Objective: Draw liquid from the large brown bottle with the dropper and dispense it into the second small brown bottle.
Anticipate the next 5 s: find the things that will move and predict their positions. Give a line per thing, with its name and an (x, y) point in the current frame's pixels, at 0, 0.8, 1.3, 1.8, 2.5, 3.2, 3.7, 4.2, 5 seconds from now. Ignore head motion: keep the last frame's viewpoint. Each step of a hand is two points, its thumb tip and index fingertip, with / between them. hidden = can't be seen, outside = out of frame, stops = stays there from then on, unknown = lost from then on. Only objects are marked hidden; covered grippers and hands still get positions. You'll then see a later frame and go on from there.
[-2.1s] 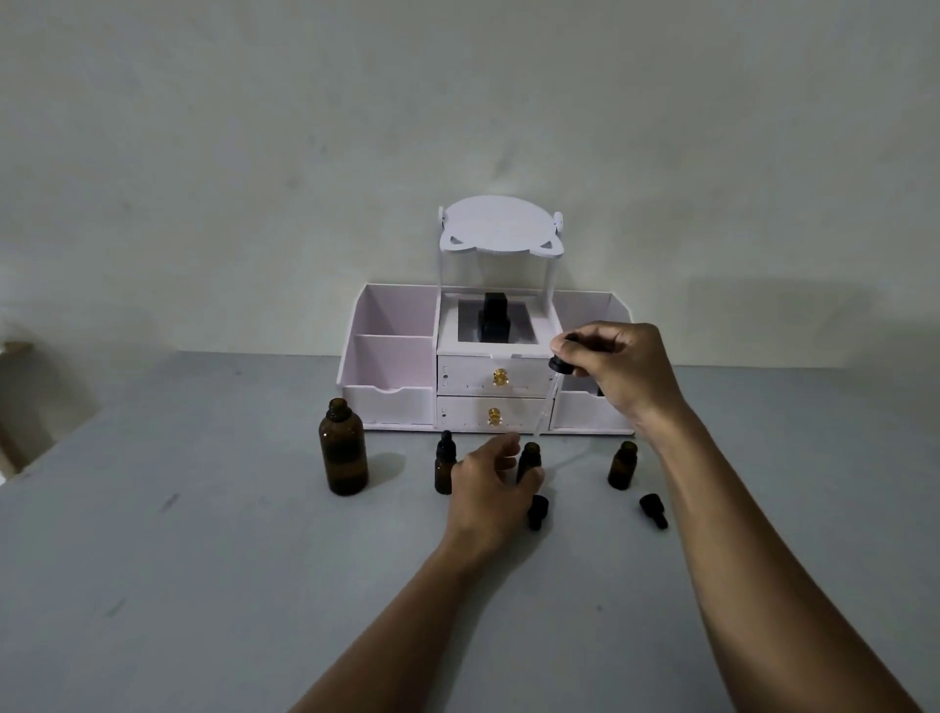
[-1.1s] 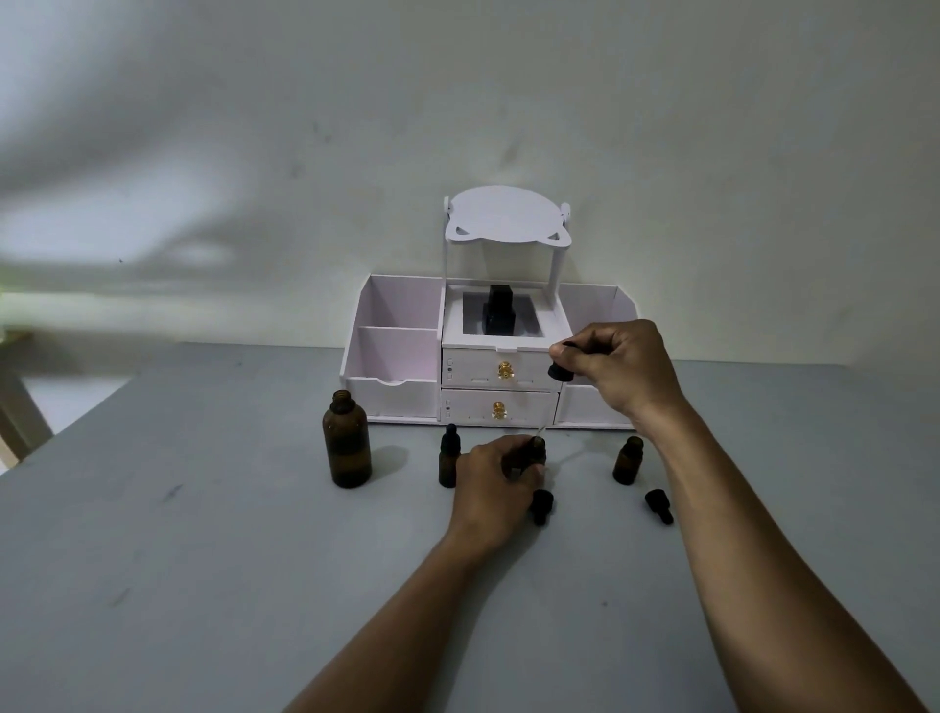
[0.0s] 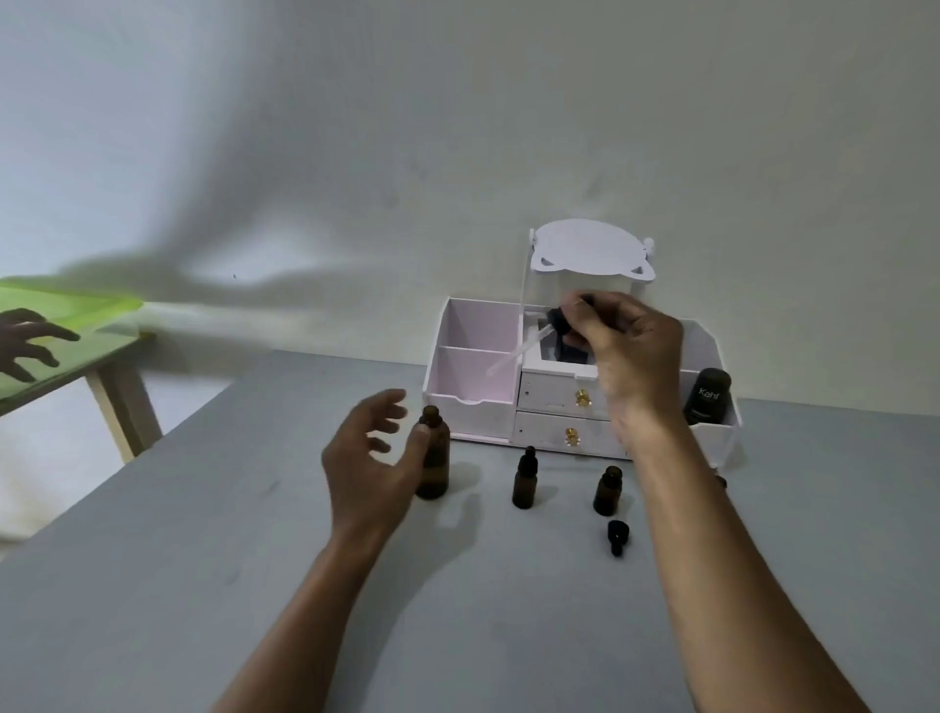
large black-capped glass dropper: (557, 322) (443, 366) (432, 414) (431, 409) (640, 338) (649, 390) (638, 399) (636, 400) (613, 333)
left hand: (423, 425)/(405, 394) (427, 468)/(427, 428) (429, 465)/(423, 427) (427, 466)/(426, 429) (542, 467)/(540, 437) (619, 498)/(595, 454) (609, 499)/(604, 465) (605, 497)/(599, 466) (493, 447)/(488, 410)
right hand: (566, 302)/(568, 299) (439, 350)/(440, 337) (424, 393)/(424, 396) (425, 385)/(424, 385) (642, 313)/(643, 310) (648, 369)/(645, 370) (633, 378)/(632, 374) (633, 378)/(632, 376) (619, 309)/(624, 303)

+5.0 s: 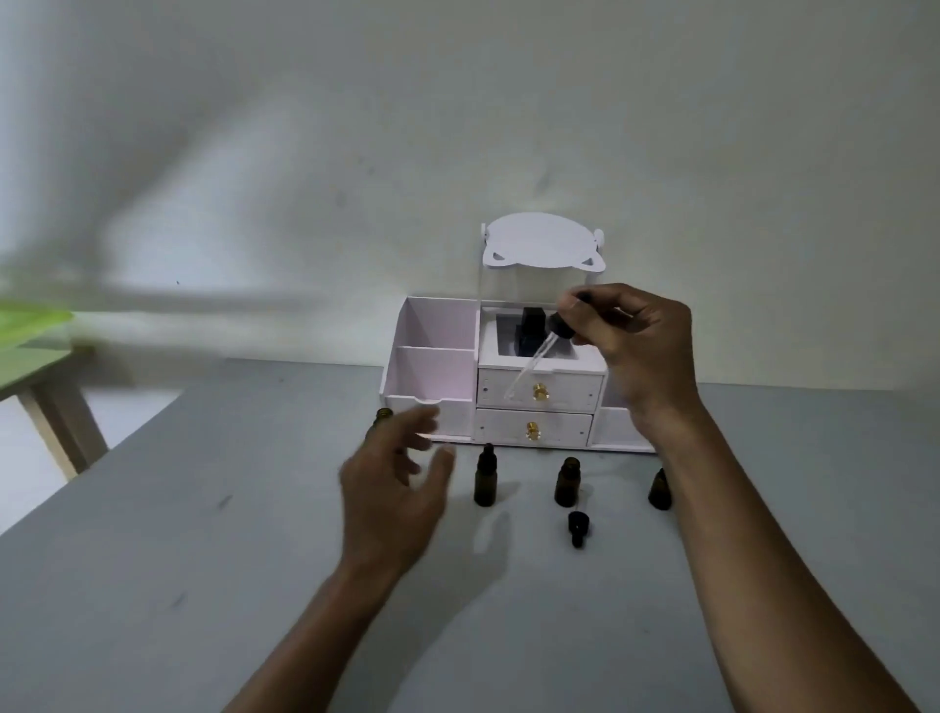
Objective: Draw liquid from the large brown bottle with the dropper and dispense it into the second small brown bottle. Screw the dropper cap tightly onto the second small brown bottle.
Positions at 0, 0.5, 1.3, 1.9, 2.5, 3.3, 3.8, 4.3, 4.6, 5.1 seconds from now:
large black-capped glass dropper: (560, 325) (436, 349) (385, 417) stops
small black dropper cap: (579, 526) (579, 526) (579, 526) (579, 526) (607, 462) (573, 453) stops
left hand: (447, 447)/(439, 410) (395, 469)/(383, 427) (391, 465)/(378, 427) (458, 482)/(457, 458) (566, 487)/(548, 443) (569, 488)/(572, 457) stops
right hand: (563, 301)/(567, 295) (440, 333)/(441, 331) (377, 406)/(378, 383) (590, 511)/(558, 494) (605, 467)/(602, 453) (573, 452)/(581, 429) (574, 456)/(575, 431) (574, 457)/(577, 439) (572, 457)/(576, 439) (573, 451)/(579, 427)

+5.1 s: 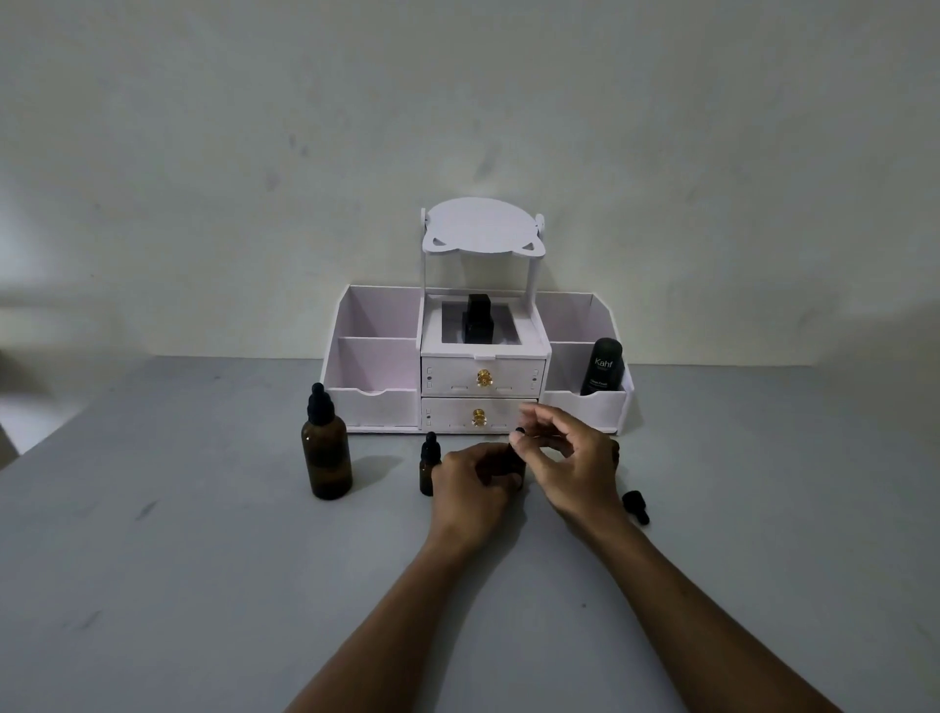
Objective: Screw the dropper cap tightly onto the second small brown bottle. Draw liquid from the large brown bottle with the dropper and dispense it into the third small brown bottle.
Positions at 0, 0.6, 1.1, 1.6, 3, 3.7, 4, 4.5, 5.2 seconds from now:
large black-capped glass dropper: (320, 407) (320, 407) (320, 407) (320, 407) (318, 410) (422, 255) (592, 299) (655, 344) (640, 368)
left hand: (513, 472)/(516, 444) (515, 470)/(516, 441) (517, 468)/(519, 440) (493, 475)/(478, 430) (327, 464)/(327, 427) (315, 431)/(276, 389) (499, 464)/(494, 438) (619, 465)/(577, 421) (612, 469)/(610, 445)
right hand: (515, 435)/(521, 411) (516, 434)/(524, 412) (516, 438)/(518, 421) (517, 407)/(522, 380) (314, 391)/(314, 399) (425, 227)/(424, 221) (591, 274)/(588, 273) (649, 325)/(648, 324) (630, 349)/(630, 349)

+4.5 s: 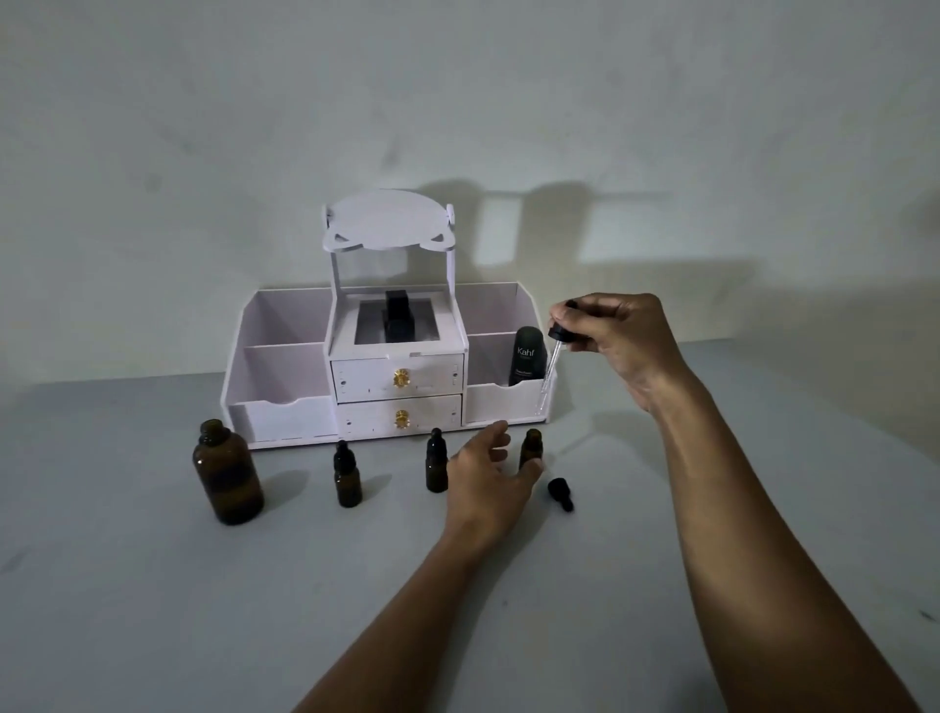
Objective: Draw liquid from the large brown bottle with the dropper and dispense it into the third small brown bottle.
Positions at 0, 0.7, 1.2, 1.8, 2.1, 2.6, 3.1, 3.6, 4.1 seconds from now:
large black-capped glass dropper: (562, 331) (552, 356) (552, 362) (548, 316) (413, 307) (257, 346) (203, 359) (212, 429) (211, 428)
left hand: (541, 456)/(500, 414) (535, 460)/(533, 436) (536, 459)/(531, 433) (524, 498)/(506, 443) (296, 451)/(282, 417) (220, 492)/(210, 442) (224, 493)/(216, 446) stops
right hand: (555, 313)/(554, 312) (542, 338)/(542, 338) (542, 348)/(545, 346) (543, 292)/(544, 291) (411, 281)/(415, 276) (260, 325)/(257, 321) (203, 339)/(199, 329) (201, 411)/(206, 407) (201, 408)/(203, 406)

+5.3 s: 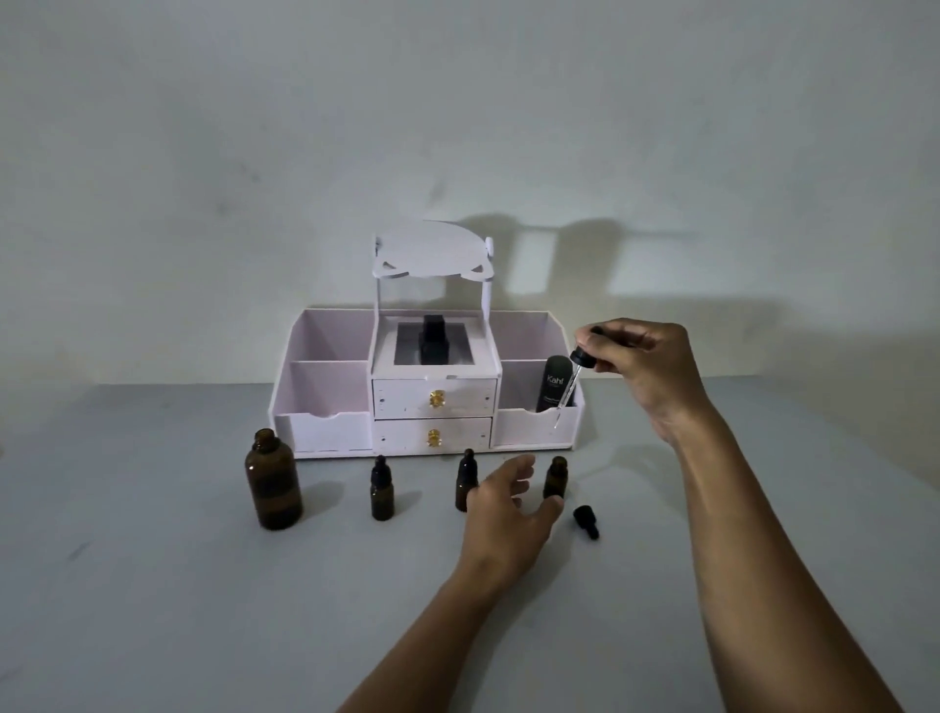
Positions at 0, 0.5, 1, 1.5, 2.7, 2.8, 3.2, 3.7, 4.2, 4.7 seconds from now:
large black-capped glass dropper: (583, 357) (591, 380) (586, 389) (585, 388) (342, 348) (324, 360) (284, 368) (263, 433) (265, 437) (258, 413)
left hand: (558, 493)/(530, 450) (567, 483)/(545, 449) (560, 485)/(557, 457) (559, 485)/(557, 458) (276, 478)/(250, 434) (275, 489)/(266, 445) (267, 497)/(270, 452) (267, 497)/(271, 454) (268, 496)/(268, 453) (273, 493)/(264, 447)
right hand: (578, 339)/(578, 335) (584, 362)/(584, 362) (582, 372)/(582, 371) (579, 374)/(581, 371) (347, 331)/(347, 329) (330, 343)/(329, 339) (284, 352)/(284, 345) (249, 415)/(252, 410) (258, 415)/(261, 417) (249, 394)/(254, 394)

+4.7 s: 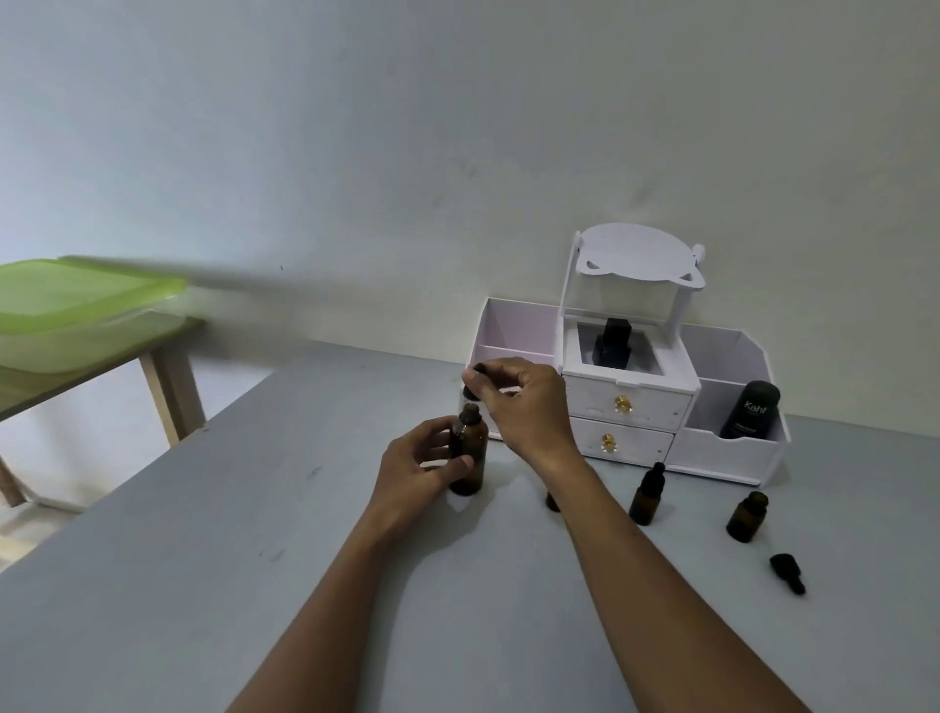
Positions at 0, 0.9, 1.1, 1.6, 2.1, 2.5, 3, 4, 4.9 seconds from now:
large black-capped glass dropper: (473, 388) (800, 377) (826, 393) (816, 417) (807, 428) (807, 428) (834, 388) (541, 349) (472, 409)
left hand: (468, 462)/(463, 419) (763, 552)/(744, 495) (761, 534)/(718, 480) (766, 525)/(735, 481) (759, 524)/(751, 491) (756, 524)/(751, 492) (768, 569)/(739, 496) (467, 466)/(464, 422) (469, 463)/(455, 411)
right hand: (470, 370)/(470, 371) (805, 356)/(801, 351) (826, 374)/(828, 372) (815, 394)/(812, 394) (803, 408)/(810, 410) (805, 409)/(809, 409) (837, 364)/(837, 360) (548, 335)/(553, 323) (481, 393)/(486, 356)

